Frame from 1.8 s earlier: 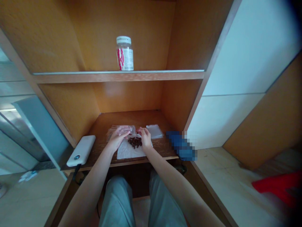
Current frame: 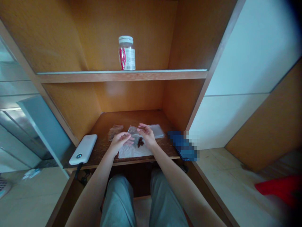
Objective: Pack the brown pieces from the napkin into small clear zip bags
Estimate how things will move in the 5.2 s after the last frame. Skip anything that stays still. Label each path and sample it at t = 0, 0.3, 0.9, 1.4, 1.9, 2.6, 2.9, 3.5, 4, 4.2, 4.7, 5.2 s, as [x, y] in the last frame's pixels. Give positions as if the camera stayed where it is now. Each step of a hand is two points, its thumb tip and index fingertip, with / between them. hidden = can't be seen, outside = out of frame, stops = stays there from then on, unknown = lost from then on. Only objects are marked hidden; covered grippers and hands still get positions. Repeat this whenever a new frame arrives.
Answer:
small clear zip bag: [134, 136] [133, 138] [131, 140] [132, 144] [130, 145] [131, 139] [132, 137] [154, 130] stops
left hand: [131, 136]/[131, 136] [129, 134]/[129, 135] [129, 135]/[130, 135] [132, 137]/[134, 137] [130, 136]/[131, 138] [127, 133]/[129, 135] [126, 132]/[128, 133] [121, 133]/[120, 130] [119, 137]/[117, 132] [121, 137]/[118, 132] [120, 137]/[117, 135] [106, 131]/[107, 130]
right hand: [139, 130]/[139, 126] [137, 132]/[138, 133] [137, 132]/[135, 136] [133, 136]/[132, 138] [133, 137]/[132, 139] [136, 133]/[134, 131] [136, 133]/[134, 132] [154, 127]/[153, 125] [159, 128]/[154, 125] [156, 124]/[151, 120] [152, 127]/[147, 126] [152, 128]/[148, 127]

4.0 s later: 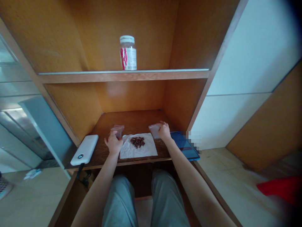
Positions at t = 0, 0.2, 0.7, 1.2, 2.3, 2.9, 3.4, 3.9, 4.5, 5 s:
small clear zip bag: [118, 131] [118, 131] [116, 131] [114, 129] [125, 141] stops
left hand: [120, 138]/[118, 132] [123, 137]/[119, 133] [121, 137]/[119, 136] [108, 131]/[109, 130] [124, 143]/[124, 139] [124, 139]/[124, 138] [125, 140]/[124, 140] [125, 140]/[125, 141] stops
right hand: [160, 128]/[155, 125] [157, 124]/[153, 120] [153, 128]/[148, 126] [154, 128]/[149, 127] [127, 136]/[123, 136] [126, 144]/[124, 142] [126, 142]/[125, 140] [127, 141]/[125, 143] [126, 141]/[126, 141] [128, 137]/[127, 134]

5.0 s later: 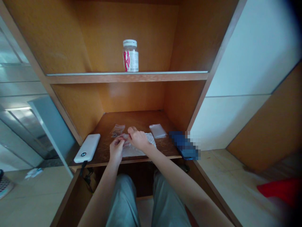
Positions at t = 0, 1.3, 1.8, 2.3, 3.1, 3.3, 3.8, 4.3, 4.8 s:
left hand: [125, 139]/[125, 141] [122, 138]/[121, 135] [120, 138]/[120, 134] [132, 144]/[130, 135] [127, 144]/[126, 133] [128, 143]/[126, 134] [128, 142]/[125, 135] [126, 141]/[124, 135] [129, 140]/[127, 135]
right hand: [130, 136]/[129, 133] [131, 135]/[132, 138] [131, 139]/[131, 143] [129, 138]/[128, 138] [129, 140]/[126, 140] unknown

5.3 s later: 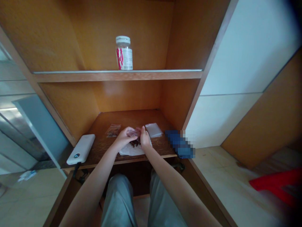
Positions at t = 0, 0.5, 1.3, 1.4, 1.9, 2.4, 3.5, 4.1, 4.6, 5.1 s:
small clear zip bag: [134, 132] [132, 133] [128, 130] [130, 127] [131, 128] [132, 129] [131, 131] [131, 139] stops
left hand: [138, 138]/[137, 132] [133, 135]/[132, 130] [127, 133]/[126, 126] [126, 132]/[123, 124] [126, 134]/[125, 130] [126, 135]/[125, 131] [122, 131]/[122, 133] [126, 134]/[127, 134] stops
right hand: [143, 126]/[135, 128] [146, 127]/[138, 129] [136, 129]/[135, 130] [138, 127]/[137, 129] [139, 127]/[138, 128] [141, 126]/[140, 129] [137, 130]/[137, 131] [135, 131]/[136, 134] [136, 131]/[136, 135] [134, 133]/[133, 134]

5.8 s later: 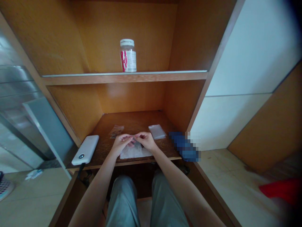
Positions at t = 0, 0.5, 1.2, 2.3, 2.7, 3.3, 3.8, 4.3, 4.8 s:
small clear zip bag: [134, 146] [133, 146] [134, 141] [154, 129] [155, 131] stops
left hand: [133, 138]/[134, 138] [132, 137]/[132, 138] [129, 135]/[130, 135] [124, 133]/[124, 132] [115, 135]/[112, 130] [122, 137]/[117, 132] [118, 132]/[117, 132] [114, 137]/[113, 134] [118, 143]/[115, 136]
right hand: [135, 138]/[134, 138] [134, 139]/[133, 139] [138, 134]/[137, 137] [156, 126]/[157, 123] [158, 131]/[159, 128] [155, 124]/[153, 120] [152, 130]/[147, 128] [152, 129]/[148, 128] [135, 132]/[133, 131]

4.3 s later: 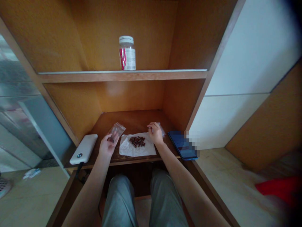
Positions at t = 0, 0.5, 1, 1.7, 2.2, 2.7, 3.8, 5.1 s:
small clear zip bag: [116, 133] [119, 135] [121, 139] [120, 140] [120, 139] [119, 139] [122, 136] [123, 139]
left hand: [113, 136]/[112, 133] [117, 142]/[114, 135] [121, 143]/[122, 137] [120, 140]/[121, 139] [122, 140]/[122, 140] [121, 140]/[120, 142] [118, 138]/[118, 138] [123, 144]/[122, 135]
right hand: [151, 129]/[147, 127] [135, 131]/[132, 130] [126, 137]/[122, 138] [124, 140]/[121, 140] [124, 139]/[123, 140] [125, 136]/[124, 134] [126, 134]/[127, 137] [127, 140]/[122, 140]

